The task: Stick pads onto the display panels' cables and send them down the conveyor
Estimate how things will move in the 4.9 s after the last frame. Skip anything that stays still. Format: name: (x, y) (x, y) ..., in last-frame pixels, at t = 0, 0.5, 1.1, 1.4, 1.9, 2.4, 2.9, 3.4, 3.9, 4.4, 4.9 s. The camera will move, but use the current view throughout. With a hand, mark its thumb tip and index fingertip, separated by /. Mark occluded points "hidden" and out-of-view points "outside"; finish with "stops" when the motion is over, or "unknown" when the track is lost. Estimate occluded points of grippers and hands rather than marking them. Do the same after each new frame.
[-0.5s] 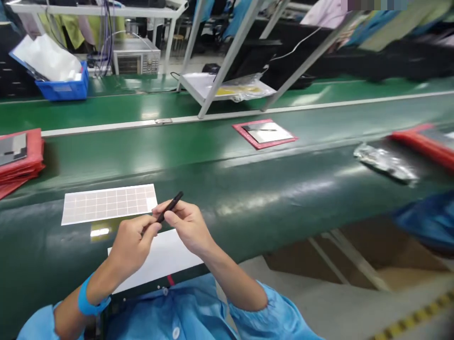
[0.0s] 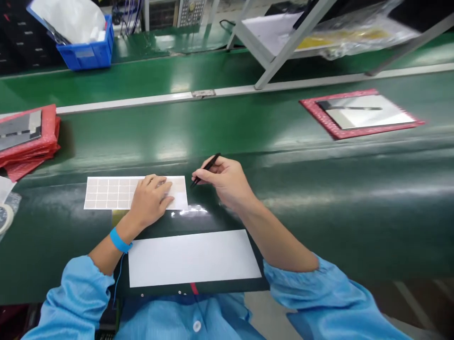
black tweezers: (206, 168) (206, 183) (197, 203) (194, 201) (193, 199) (193, 198) (193, 198) (259, 178) (375, 161) (395, 159) outside
display panel on red bubble wrap: (360, 112) (360, 112) (360, 112) (360, 112) (360, 112) (360, 112) (360, 112) (360, 112) (317, 105) (304, 109) (304, 152)
small yellow tape piece: hidden hidden hidden (172, 214) (172, 214) (172, 214) (172, 214) (229, 189) (321, 157) (348, 152) (414, 156)
left hand: (170, 195)/(173, 187) (166, 188)/(163, 174) (168, 230)/(171, 221) (169, 230)/(171, 217) (170, 230)/(170, 215) (170, 230)/(168, 213) (170, 230)/(169, 213) (166, 226)/(164, 211) (276, 93)/(266, 93) (314, 79)/(295, 84) (309, 137)/(288, 144)
right hand: (195, 171)/(203, 168) (190, 183)/(201, 185) (181, 205)/(190, 205) (181, 200)/(189, 201) (180, 200)/(187, 201) (179, 200)/(188, 200) (178, 201)/(187, 200) (250, 170)/(254, 177) (388, 145)/(366, 161) (402, 141)/(379, 156) outside/(449, 179)

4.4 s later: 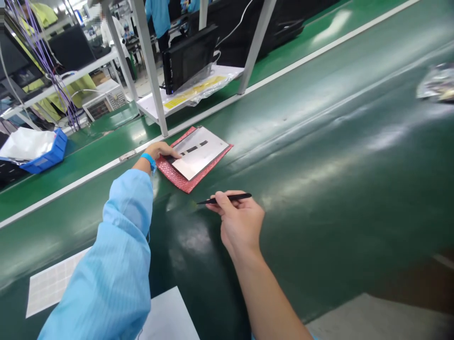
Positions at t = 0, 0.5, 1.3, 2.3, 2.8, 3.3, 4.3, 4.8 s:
black tweezers: (225, 199) (274, 202) (172, 259) (173, 255) (175, 254) (156, 251) (125, 247) (127, 241)
display panel on red bubble wrap: (196, 156) (178, 209) (165, 242) (172, 239) stops
small yellow tape piece: (194, 203) (238, 190) (161, 279) (162, 275) (167, 276) (175, 278) stops
left hand: (184, 141)/(180, 143) (163, 203)/(164, 205) (167, 294)/(161, 268) (167, 294)/(162, 269) (166, 295)/(164, 275) (164, 297)/(169, 276) (117, 268)/(117, 251) (119, 269)/(119, 251)
right hand: (214, 190)/(222, 195) (277, 185)/(275, 200) (159, 261)/(176, 255) (162, 255)/(174, 255) (165, 255)/(173, 254) unknown

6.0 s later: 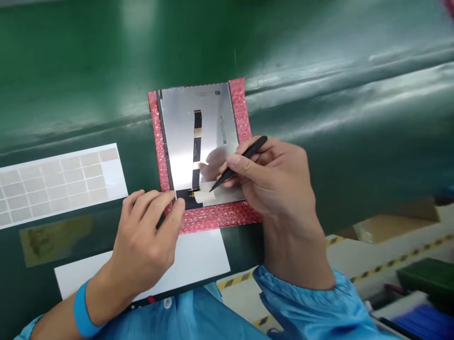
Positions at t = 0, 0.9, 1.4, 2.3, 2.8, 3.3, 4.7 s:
black tweezers: (238, 163) (240, 161) (241, 161) (243, 160) (265, 154) (247, 154) (248, 151)
display panel on red bubble wrap: (201, 151) (201, 151) (201, 151) (201, 151) (201, 151) (201, 151) outside
gray rectangular adhesive pad: (204, 195) (201, 192) (201, 193) (202, 195) (198, 196) (188, 191) hidden
left hand: (171, 216)/(183, 205) (178, 218)/(189, 204) (180, 217)/(189, 202) (186, 217)/(195, 195) (193, 219)/(192, 191) (199, 229)/(196, 187) unknown
right hand: (222, 157)/(235, 162) (217, 158)/(230, 160) (218, 158)/(231, 162) (217, 158)/(232, 162) (231, 149)/(246, 158) (227, 144)/(245, 150) (236, 123)/(256, 136)

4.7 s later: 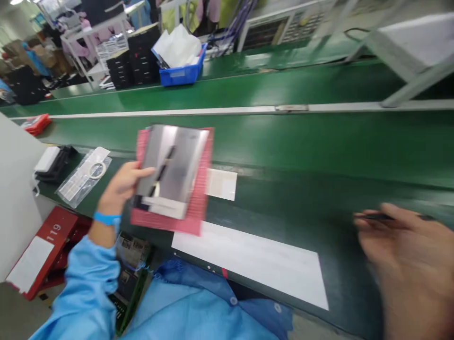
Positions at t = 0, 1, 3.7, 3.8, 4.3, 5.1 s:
black tweezers: (392, 218) (239, 191) outside outside outside (377, 217)
display panel on red bubble wrap: (172, 176) (131, 187) stops
display panel on red bubble wrap: hidden hidden outside outside (343, 198) (325, 202)
small yellow tape piece: hidden (216, 203) hidden hidden outside (317, 222)
gray rectangular adhesive pad: (147, 201) (127, 197) stops
left hand: (164, 172)/(161, 169) (208, 208)/(212, 200) unknown
right hand: (382, 193)/(402, 206) (227, 186)/(238, 192) unknown

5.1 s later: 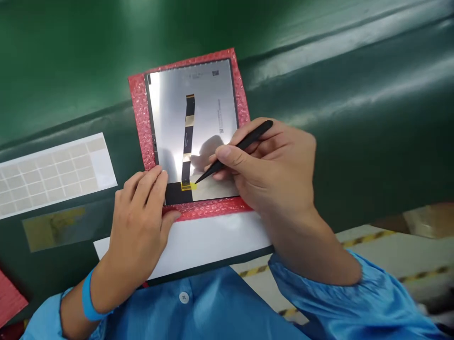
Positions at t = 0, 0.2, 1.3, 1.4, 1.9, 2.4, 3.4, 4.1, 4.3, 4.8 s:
black tweezers: (234, 152) (237, 152) (241, 148) (241, 147) (240, 147) (253, 143) (149, 163) (108, 178) (112, 175) (106, 179)
display panel on red bubble wrap: (193, 134) (195, 128) (167, 179) stops
small yellow tape piece: (189, 186) (191, 188) (192, 188) (193, 188) (192, 188) (195, 189) stops
left hand: (170, 205)/(171, 174) (170, 202)/(174, 174) (172, 206)/(183, 175) (171, 206)/(183, 176) (170, 206)/(185, 187) (178, 209)/(191, 186) (84, 195)/(80, 174) (85, 202)/(102, 183) stops
right hand: (212, 146)/(230, 150) (210, 148)/(229, 150) (207, 149)/(224, 153) (205, 148)/(224, 153) (202, 148)/(223, 155) (221, 140)/(234, 149) (123, 162)/(153, 160) (90, 179)/(111, 176) (96, 174)/(112, 175) (87, 180)/(108, 176)

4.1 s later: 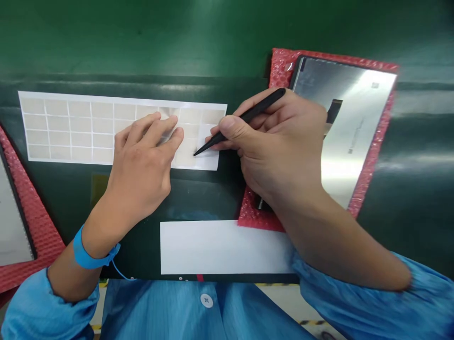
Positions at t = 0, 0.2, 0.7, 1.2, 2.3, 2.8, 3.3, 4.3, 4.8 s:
black tweezers: (240, 122) (241, 121) (242, 121) (256, 125) (437, 133) (424, 134) (427, 132) (434, 127) (441, 129)
display panel on red bubble wrap: (328, 142) (328, 142) (328, 142) (328, 142) (377, 93) (373, 93) (373, 94) (370, 97) (371, 97)
gray rectangular adhesive pad: (184, 161) (184, 161) (185, 161) (196, 167) (324, 173) (320, 173) (322, 172) (310, 179) (292, 189)
left hand: (163, 153)/(185, 139) (165, 151)/(186, 139) (167, 152)/(187, 138) (165, 152)/(186, 139) (281, 185)/(295, 162) (280, 186)/(292, 164) (281, 186)/(290, 166) (269, 186)/(300, 173) (267, 187)/(299, 173)
right hand: (211, 117)/(236, 123) (212, 116)/(237, 122) (210, 117)/(235, 121) (233, 115)/(250, 121) (377, 131)/(404, 136) (361, 134)/(396, 136) (365, 133)/(399, 137) (367, 131)/(402, 133) unknown

